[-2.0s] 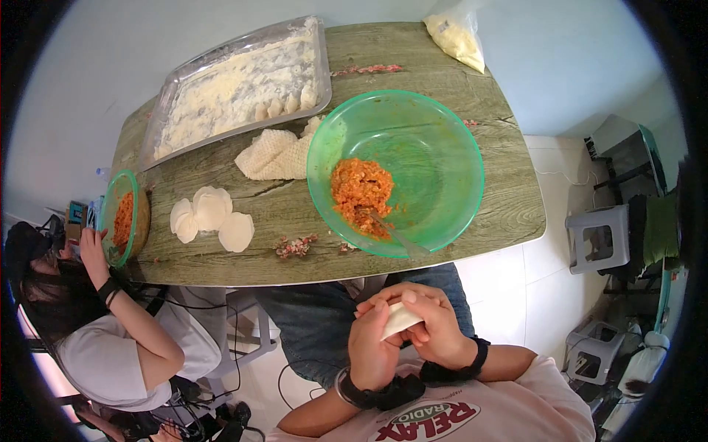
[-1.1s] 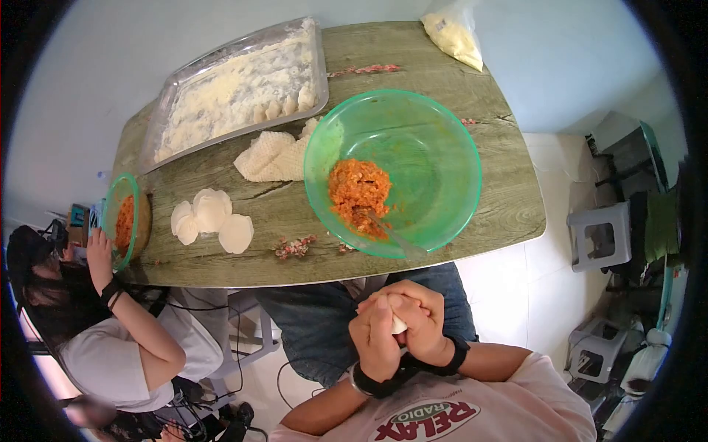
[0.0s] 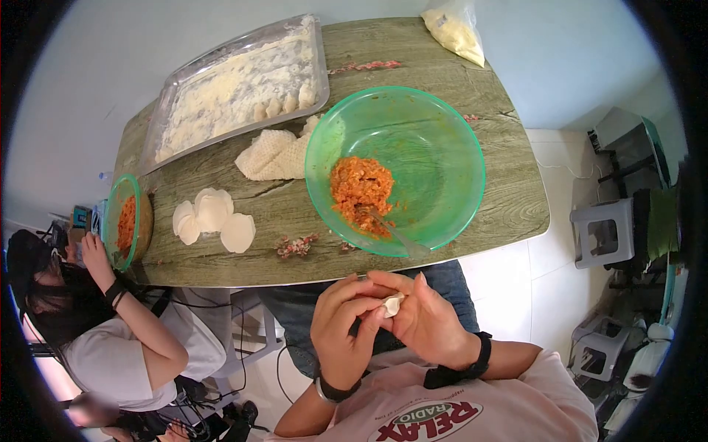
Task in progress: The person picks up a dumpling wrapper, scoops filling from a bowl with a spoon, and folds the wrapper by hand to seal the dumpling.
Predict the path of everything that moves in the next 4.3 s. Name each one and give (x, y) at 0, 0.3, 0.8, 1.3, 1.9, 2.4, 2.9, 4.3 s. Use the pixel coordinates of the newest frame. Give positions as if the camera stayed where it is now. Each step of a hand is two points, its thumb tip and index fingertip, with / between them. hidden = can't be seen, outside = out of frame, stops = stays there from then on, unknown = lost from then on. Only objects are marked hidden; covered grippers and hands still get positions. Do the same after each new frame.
folded white dumpling: (392, 306) (379, 296) (230, 127) hidden hidden (245, 117) stops
round dumpling wrapper: (238, 233) (238, 233) (238, 233) (238, 233) (238, 233) (238, 233) (238, 233) (244, 256)
left hand: (381, 309)/(374, 303) (372, 306)/(364, 301) (228, 117)/(225, 117) (236, 107)/(235, 112) (241, 117)/(239, 117) (236, 203)/(228, 187) (213, 221)/(196, 206) (272, 288)/(240, 245)
right hand: (420, 272)/(371, 276) (419, 278)/(375, 274) (506, 229)/(502, 230) (476, 222)/(482, 210) (477, 222)/(482, 211) (478, 222)/(482, 211) (472, 224)/(476, 214) (473, 228)/(475, 223)

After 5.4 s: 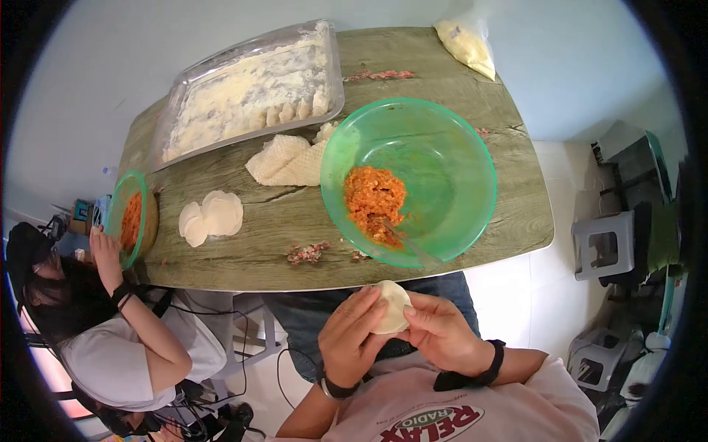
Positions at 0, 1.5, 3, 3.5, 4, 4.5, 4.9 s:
round dumpling wrapper: (389, 307) (396, 327) (404, 306) (386, 331) (385, 310) (385, 310) (389, 298)
round dumpling wrapper: (389, 309) (403, 311) (233, 218) stops
metal spoon: (406, 243) (406, 243) (406, 243) (406, 243) (407, 242) (411, 218) (414, 222)
left hand: (385, 322)/(381, 302) (387, 316)/(386, 311) (221, 231)/(205, 218) (377, 325)/(396, 298) (368, 309)/(389, 295) (370, 307)/(388, 292) (373, 299)/(390, 277)
right hand: (411, 309)/(382, 297) (404, 320)/(392, 305) (416, 301)/(401, 290) (394, 344)/(380, 320) (434, 273)/(422, 250) (440, 232)/(435, 219) (441, 233)/(438, 223)

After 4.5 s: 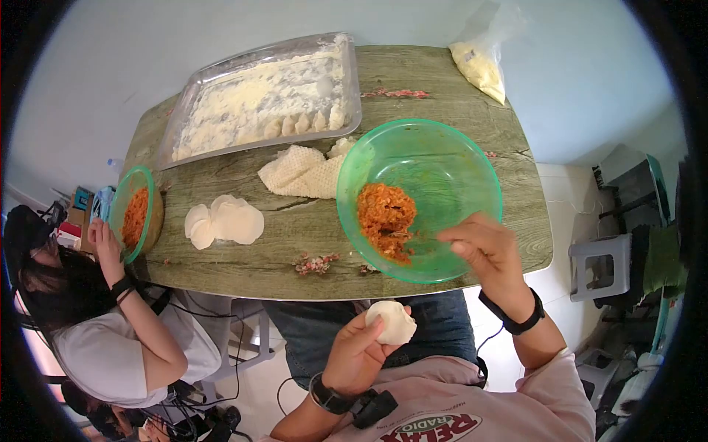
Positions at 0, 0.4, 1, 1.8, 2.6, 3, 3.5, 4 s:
round dumpling wrapper: (391, 323) (396, 312) (395, 302) (392, 309) (394, 310) (388, 315) (407, 302) (405, 298)
metal spoon: (420, 236) (423, 240) (441, 252) (456, 242) (466, 249) (459, 248) (454, 294) (445, 318)
left hand: (378, 319)/(395, 306) (383, 312)/(399, 291) (380, 306)/(394, 282) (375, 313)/(390, 285) (376, 316)/(391, 288) (371, 317)/(389, 292) (362, 296)/(405, 276) (361, 291)/(403, 273)
right hand: (451, 252)/(447, 239) (451, 252)/(449, 243) (477, 239)/(470, 245) (492, 220)/(483, 232) (505, 222)/(495, 234) (505, 223)/(492, 235) (501, 315)/(497, 306) (487, 350)/(482, 342)

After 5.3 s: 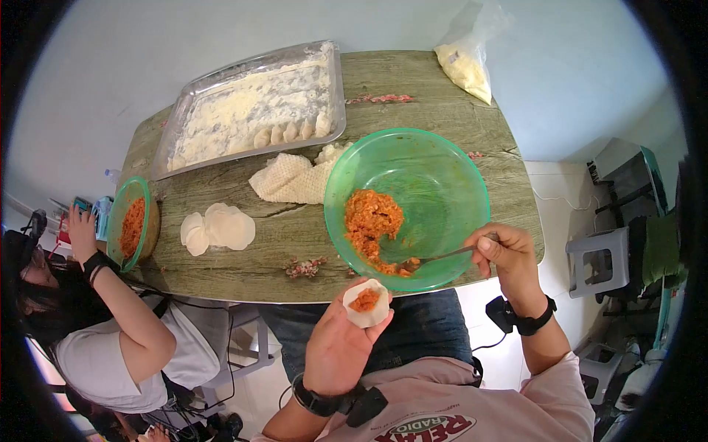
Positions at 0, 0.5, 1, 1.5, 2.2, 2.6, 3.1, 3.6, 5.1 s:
round dumpling wrapper: (366, 303) (384, 315) (408, 309) (402, 319) (406, 310) (406, 310) (409, 310) (384, 315) hidden
metal spoon: (445, 255) (459, 256) (457, 287) (469, 303) (457, 318) (456, 327) (448, 330) (456, 283) (439, 264)
left hand: (337, 306)/(364, 279) (362, 316)/(385, 294) (382, 296)/(407, 284) (372, 304)/(407, 298) (357, 310)/(404, 287) (357, 309)/(405, 286) (362, 309)/(407, 284) (335, 312)/(383, 290) unknown
right hand: (480, 239)/(469, 245) (497, 236)/(486, 247) (501, 275)/(488, 278) (526, 305)/(507, 300) (482, 355)/(490, 338) (481, 365)/(489, 348) (475, 368)/(482, 352) (500, 294)/(493, 290) (485, 266)/(471, 263)

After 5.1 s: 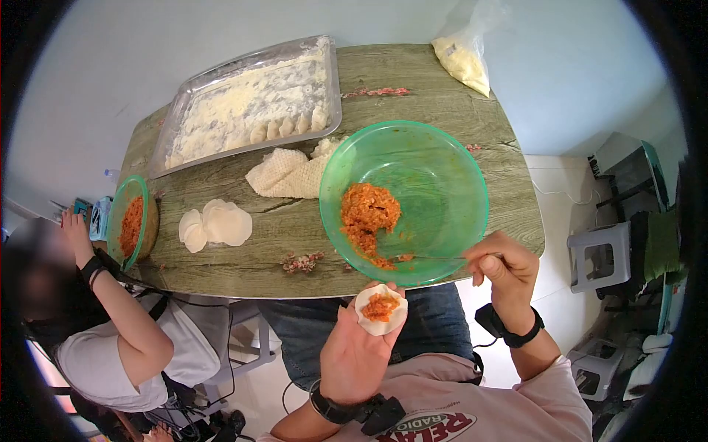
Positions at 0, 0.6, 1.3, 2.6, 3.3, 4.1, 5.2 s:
round dumpling wrapper: hidden (381, 309) hidden (378, 300) (380, 303) (377, 309) (365, 311)
metal spoon: (436, 257) (412, 257) (424, 252) (425, 298) (417, 317) (416, 321) (376, 226)
right hand: (483, 259)/(469, 256) (447, 265)/(440, 259) (463, 241)/(450, 244) (460, 323)/(459, 306) (443, 348)/(442, 332) (445, 354)/(445, 339) (397, 250)/(393, 233)

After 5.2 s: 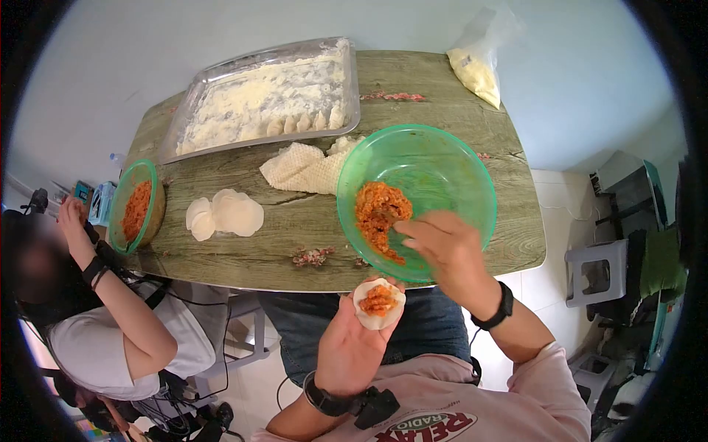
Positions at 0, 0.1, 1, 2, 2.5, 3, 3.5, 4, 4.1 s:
round dumpling wrapper: (378, 304) (377, 304) (406, 311) (415, 320) (412, 320) (411, 320) (412, 322) (408, 327) (415, 322)
metal spoon: (394, 221) (384, 228) (388, 247) stops
left hand: (339, 295)/(380, 279) (335, 295)/(376, 278) (393, 321)/(413, 283) (421, 329)/(420, 303) (417, 324)/(416, 303) (415, 329)/(415, 304) (421, 331)/(415, 306) stops
right hand: (414, 245)/(411, 228) (399, 253)/(396, 231) (430, 321)/(426, 317) (435, 317)/(432, 307) (436, 315)/(437, 303) (434, 316)/(434, 303) (431, 319)/(433, 309) stops

